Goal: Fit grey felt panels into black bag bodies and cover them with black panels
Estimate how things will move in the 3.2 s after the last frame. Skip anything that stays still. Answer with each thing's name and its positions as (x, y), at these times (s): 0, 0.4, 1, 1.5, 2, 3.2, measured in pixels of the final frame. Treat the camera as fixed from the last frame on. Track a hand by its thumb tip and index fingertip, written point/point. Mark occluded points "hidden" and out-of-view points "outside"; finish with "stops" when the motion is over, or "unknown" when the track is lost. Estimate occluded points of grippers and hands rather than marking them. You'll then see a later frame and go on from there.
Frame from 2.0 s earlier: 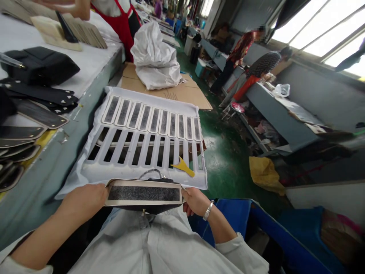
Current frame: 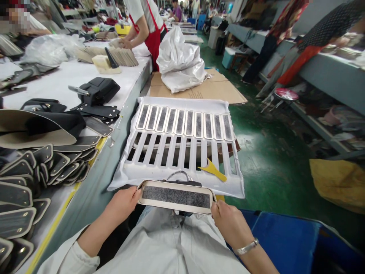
left hand: (140, 190)/(136, 199) (138, 189)/(136, 196) (146, 179)/(145, 187) (140, 188)/(136, 197) (137, 181)/(142, 191) (139, 184)/(142, 192)

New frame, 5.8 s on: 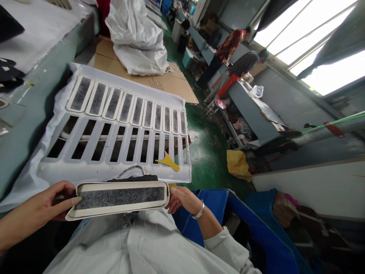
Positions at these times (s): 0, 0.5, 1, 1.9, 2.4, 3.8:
black bag body with grey felt panel: (121, 198) (122, 196) (128, 195) (126, 195) (126, 197) (132, 205)
right hand: (168, 188)/(167, 201) (166, 189)/(170, 195) (160, 191)/(169, 196) (158, 192)/(167, 200) (166, 191)/(169, 187) (161, 188)/(165, 192)

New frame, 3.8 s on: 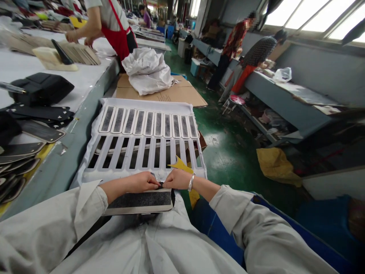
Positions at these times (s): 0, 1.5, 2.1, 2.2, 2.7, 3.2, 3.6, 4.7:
left hand: (158, 188)/(160, 192) (129, 186)/(136, 186) (108, 187)/(118, 187) (107, 188)/(116, 189) (110, 188)/(119, 186) (138, 213)/(146, 205) (143, 209)/(148, 206) (144, 205)/(144, 205)
right hand: (164, 187)/(169, 191) (135, 188)/(135, 191) (115, 187)/(118, 192) (109, 187)/(117, 194) (152, 183)/(150, 184) (164, 210)/(163, 204) (166, 207)/(164, 207) (158, 228)/(148, 214)

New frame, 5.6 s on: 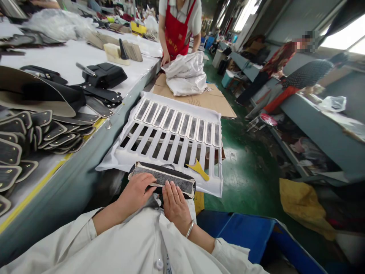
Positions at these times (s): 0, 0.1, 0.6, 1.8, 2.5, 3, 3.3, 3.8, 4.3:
black bag body with grey felt panel: (163, 180) (164, 180) (161, 179) (161, 178) (159, 178) (154, 177) (160, 182) (166, 182) (171, 181)
left hand: (153, 184)/(154, 184) (146, 182)/(146, 183) (141, 179)/(144, 179) (132, 179)/(135, 159) (139, 184)/(153, 168) (134, 180)/(153, 165) (136, 178)/(152, 166) (160, 190)/(173, 172) (182, 195)/(197, 178)
right hand: (167, 200)/(162, 187) (165, 198)/(160, 187) (155, 194)/(149, 184) (165, 197)/(160, 184) (152, 191)/(159, 170) (157, 187)/(162, 169) (215, 167)/(211, 165) (202, 173)/(204, 168) (200, 167)/(201, 166)

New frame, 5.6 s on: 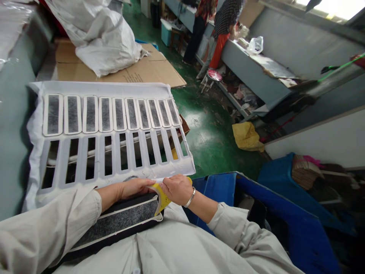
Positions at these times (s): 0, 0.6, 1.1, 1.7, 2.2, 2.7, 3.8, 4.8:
black bag body with grey felt panel: (114, 223) (111, 227) (115, 223) (121, 221) (129, 216) (130, 216) (124, 220) (114, 229)
yellow plastic scraper tool: (163, 197) (162, 208) (176, 199) (162, 191) (160, 190) (168, 193) (180, 180) (169, 212)
left hand: (158, 181)/(165, 194) (156, 196)/(159, 200) (157, 195)/(160, 197) (157, 187)/(154, 195) (155, 190)/(152, 198) (161, 194)/(161, 199) (157, 196)/(161, 193) (154, 215)/(166, 192)
right hand: (160, 184)/(167, 187) (158, 193)/(164, 195) (172, 188)/(178, 196) (155, 187)/(161, 181) (153, 186)/(157, 180) (158, 186)/(164, 182) (190, 174)/(166, 179) (175, 222)/(174, 214)

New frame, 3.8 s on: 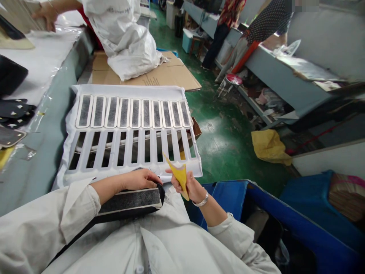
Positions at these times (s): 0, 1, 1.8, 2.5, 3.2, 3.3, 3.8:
black bag body with grey felt panel: (124, 203) (115, 209) (112, 208) (111, 207) (109, 206) (109, 205) (110, 210)
yellow plastic scraper tool: (180, 176) (168, 210) (166, 208) (165, 208) (160, 201) (161, 200) (184, 185)
left hand: (156, 187)/(161, 187) (153, 207)/(165, 184) (150, 204)/(164, 183) (151, 220)/(159, 184) (149, 211)/(156, 177) (148, 209)/(156, 177) (151, 205)/(154, 184)
right hand: (189, 169)/(167, 172) (171, 215)/(171, 208) (167, 213)/(171, 209) (165, 211)/(167, 208) (158, 207)/(160, 207) (157, 205)/(159, 202) (173, 193)/(174, 186)

